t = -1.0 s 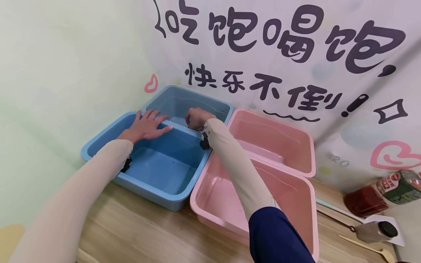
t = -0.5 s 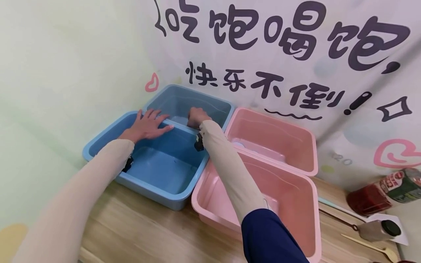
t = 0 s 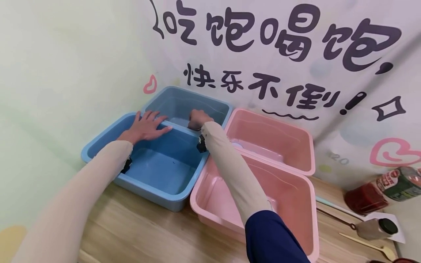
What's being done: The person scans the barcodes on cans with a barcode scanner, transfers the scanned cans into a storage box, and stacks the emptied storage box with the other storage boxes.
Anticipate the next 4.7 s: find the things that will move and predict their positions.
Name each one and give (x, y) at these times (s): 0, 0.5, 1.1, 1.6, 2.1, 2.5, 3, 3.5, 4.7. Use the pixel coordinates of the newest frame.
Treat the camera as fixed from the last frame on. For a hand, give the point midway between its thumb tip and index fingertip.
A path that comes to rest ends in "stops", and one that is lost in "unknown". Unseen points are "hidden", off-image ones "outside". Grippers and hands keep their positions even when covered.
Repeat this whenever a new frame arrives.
pink plastic storage box: (255, 202) (255, 202) (255, 202) (255, 202) (255, 202) (255, 202) (255, 202) (262, 203) (269, 207)
left hand: (168, 122) (170, 122) (170, 123) (169, 123) (170, 123) (169, 123) (188, 118) (222, 139) (231, 175)
right hand: (191, 125) (195, 113) (242, 126) (288, 154) (310, 196) (309, 202) (310, 204) (317, 207) (325, 212)

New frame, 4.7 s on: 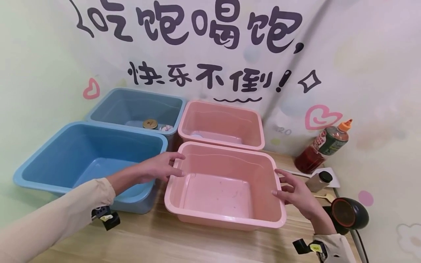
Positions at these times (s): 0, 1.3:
pink plastic storage box: (225, 187) (239, 181)
left hand: (185, 166) (185, 151)
right hand: (272, 180) (297, 173)

